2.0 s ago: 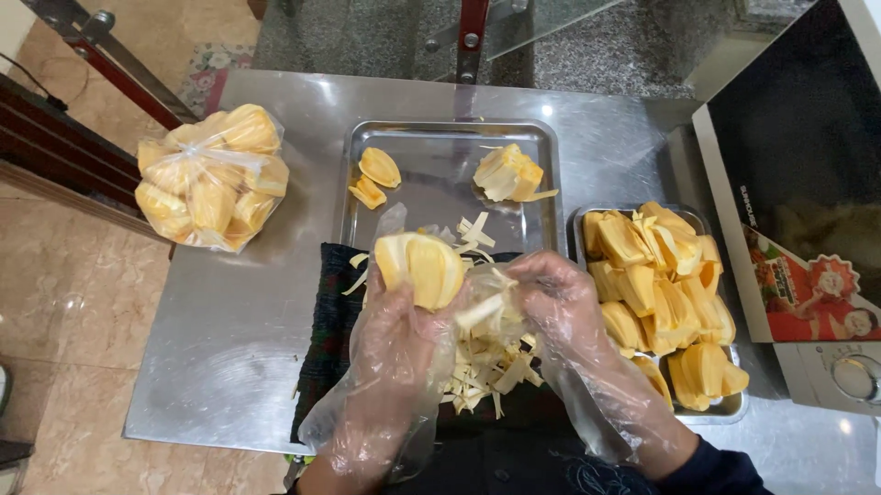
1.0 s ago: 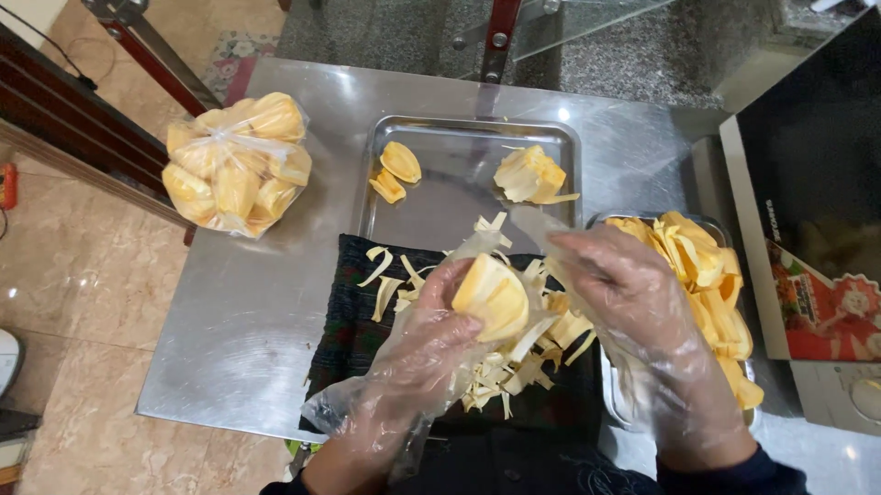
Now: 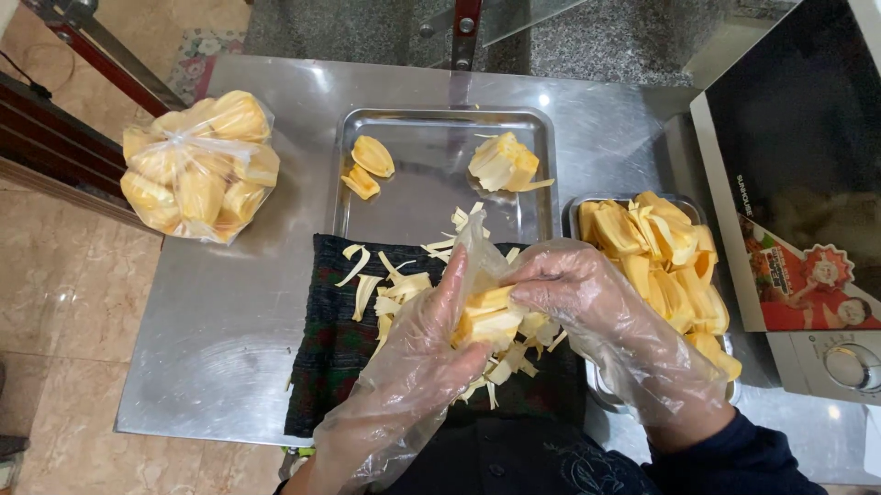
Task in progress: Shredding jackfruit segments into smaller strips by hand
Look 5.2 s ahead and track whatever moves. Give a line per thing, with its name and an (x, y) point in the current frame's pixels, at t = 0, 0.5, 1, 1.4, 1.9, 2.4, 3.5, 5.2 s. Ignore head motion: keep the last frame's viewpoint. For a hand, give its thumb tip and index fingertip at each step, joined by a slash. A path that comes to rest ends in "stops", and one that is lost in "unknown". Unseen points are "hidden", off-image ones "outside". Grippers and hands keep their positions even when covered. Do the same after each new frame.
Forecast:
large yellow jackfruit segment: (487, 318) (498, 323) (490, 320) (462, 307) (470, 333) (482, 349) (495, 333) (488, 334)
small orange jackfruit piece: hidden (500, 278) (497, 276) (510, 292) (463, 273) (418, 254) stops
left hand: (480, 345)/(460, 241) (483, 351)/(458, 242) (483, 344)/(469, 240) (448, 330)/(417, 236) (454, 336)/(441, 241) (476, 346)/(477, 246) (474, 358)/(468, 247) (465, 355)/(485, 267)
right hand: (511, 295)/(506, 287) (521, 266)/(516, 279) (519, 303)/(500, 291) (501, 314)/(509, 271) (503, 327)/(488, 301) (519, 334)/(504, 320) (530, 312)/(523, 305) (572, 284)/(552, 277)

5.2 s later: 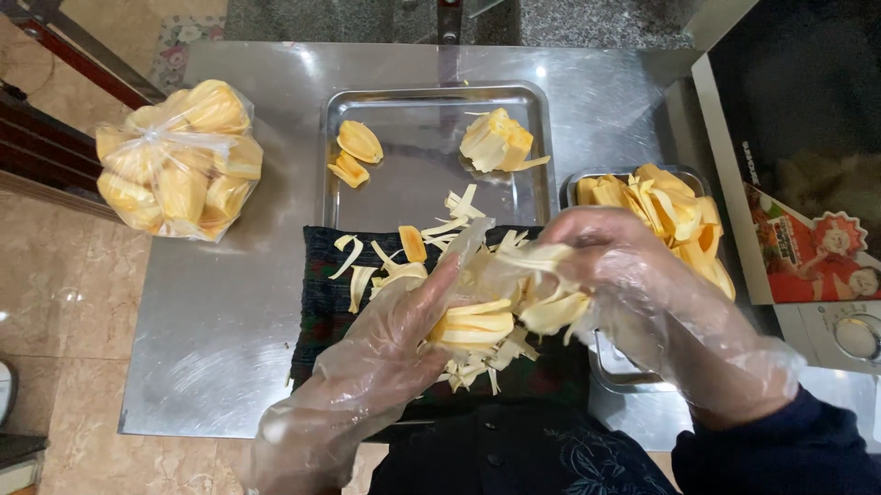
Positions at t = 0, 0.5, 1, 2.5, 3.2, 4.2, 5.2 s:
large yellow jackfruit segment: (471, 326) (421, 294) (435, 289) (446, 310) (441, 297) (460, 353) (354, 258)
left hand: (446, 350)/(467, 255) (408, 332)/(401, 281) (438, 325)/(427, 276) (451, 334)/(442, 246) (427, 343)/(408, 265) (438, 382)/(422, 255) (323, 268)/(361, 235)
right hand: (562, 267)/(541, 261) (534, 305)/(524, 287) (487, 298)/(525, 290) (492, 297)/(487, 300) (522, 247)/(528, 236) (474, 272)/(458, 263) (484, 316)/(471, 278)

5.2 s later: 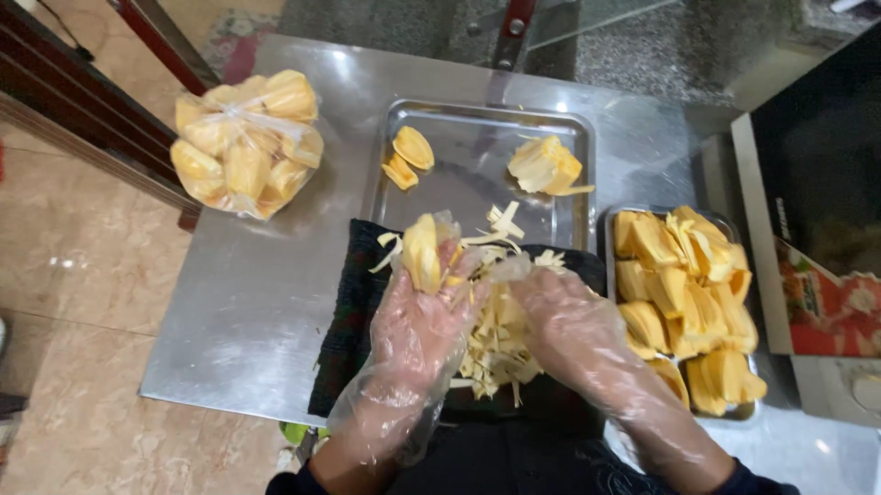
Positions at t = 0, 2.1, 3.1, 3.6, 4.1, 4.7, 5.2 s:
large yellow jackfruit segment: (423, 253) (703, 383) (855, 346) (727, 293) (718, 294) stops
thin pale yellow jackfruit strip: hidden (535, 212) hidden hidden (482, 253) (460, 255) (388, 206)
left hand: (394, 258)/(430, 233) (494, 176)/(584, 262) unknown
right hand: (525, 328)/(515, 290) (728, 393)/(703, 369) (837, 351)/(862, 342) (718, 320)/(727, 292) (791, 313)/(773, 289) (754, 279)/(757, 265) (663, 312)/(674, 234)

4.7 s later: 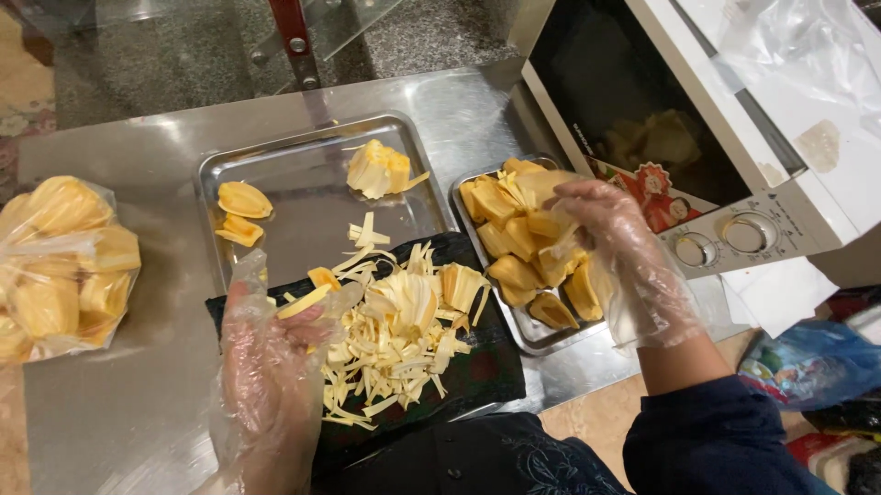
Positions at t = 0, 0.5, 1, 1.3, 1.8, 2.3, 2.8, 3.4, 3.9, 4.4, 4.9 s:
jackfruit segment with pale fibers: (461, 286) (461, 286) (461, 286) (455, 284) (445, 299) (408, 326) (407, 331) (399, 325) (369, 299) (379, 300) (381, 306)
thin pale yellow jackfruit strip: (304, 301) (208, 286) (244, 290) (256, 308) hidden hidden hidden hidden hidden hidden hidden
left hand: (241, 291)/(269, 271) (204, 334)/(191, 286) (235, 338)/(208, 302) (254, 373)/(192, 319) (367, 349)/(395, 315) (402, 365)/(417, 309) (413, 360)/(402, 303) (370, 333)/(407, 304) (331, 303)/(362, 307) (355, 319)/(363, 274) (394, 328)/(382, 291)
right hand: (559, 209)/(556, 196) (497, 271)/(485, 199) (468, 263)/(431, 243) (462, 264)/(430, 260) (466, 288)/(432, 273) (469, 309)/(445, 242) (430, 331)/(421, 313) (489, 264)/(469, 272) (433, 304)/(429, 282) (445, 305)/(452, 293) (404, 325)/(398, 310)

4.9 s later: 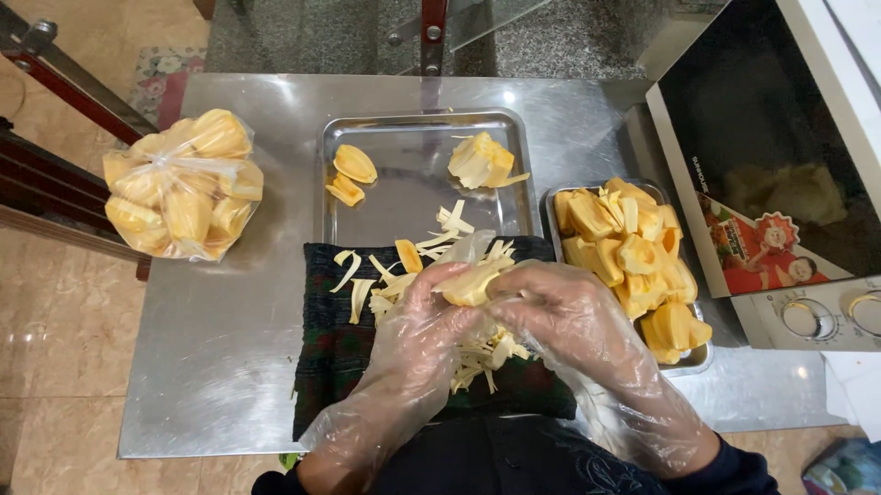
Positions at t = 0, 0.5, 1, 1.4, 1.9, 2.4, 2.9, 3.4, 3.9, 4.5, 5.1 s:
jackfruit segment with pale fibers: (468, 286) (479, 290) (485, 297) (505, 322) (457, 303) (463, 311) (467, 314) (472, 288) (464, 281) (461, 302) (485, 333)
bunch of yellow jackfruit strips: hidden hidden hidden hidden (610, 301) (655, 219) (628, 208) stops
left hand: (480, 308)/(471, 272) (486, 317)/(480, 281) (488, 324)/(483, 287) (493, 325)/(493, 298) (442, 305)/(446, 275) (447, 313)/(442, 288) (452, 310)/(461, 289) (454, 297)/(459, 271) (452, 296)/(452, 268) (470, 315)/(461, 288) (490, 325)/(496, 295)
right hand: (493, 307)/(487, 293) (510, 299)/(505, 302) (507, 305)/(506, 298) (535, 307)/(526, 307) (625, 295)/(613, 286) (676, 212)/(668, 215) (698, 221)/(688, 239) (630, 260)/(615, 264) (482, 317)/(491, 292) (511, 281)/(501, 261) (509, 308)/(481, 304)

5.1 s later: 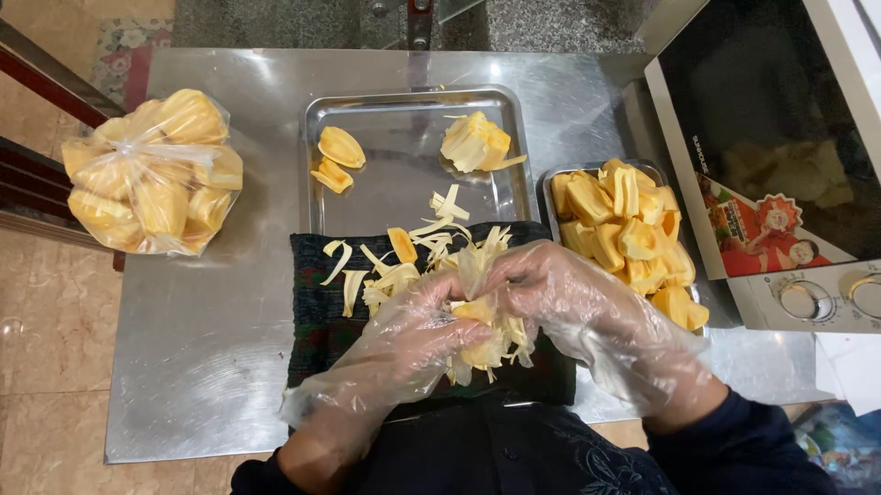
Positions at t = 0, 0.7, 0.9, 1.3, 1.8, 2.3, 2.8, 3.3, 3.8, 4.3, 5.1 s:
jackfruit segment with pale fibers: (478, 327) (455, 286) (455, 287) (462, 309) (457, 334) (436, 271) (450, 282) (456, 285) (460, 293) (470, 299) (473, 317)
left hand: (483, 322)/(488, 288) (462, 272)/(449, 270) (460, 272)/(450, 274) (462, 303)/(466, 292) (438, 315)/(455, 295) (424, 273)/(428, 257) (425, 275)/(425, 260) (436, 279)/(433, 262) (443, 293)/(442, 275) (437, 292)/(448, 268) (454, 296)/(469, 278)
right hand: (503, 301)/(473, 297) (476, 315)/(481, 304) (484, 315)/(479, 305) (509, 281)/(507, 282) (497, 280)/(502, 280) (491, 298)/(485, 272) (478, 300)/(475, 276) (491, 294)/(486, 280) (487, 298)/(485, 278) (505, 302)/(497, 273) (508, 314)/(483, 262)

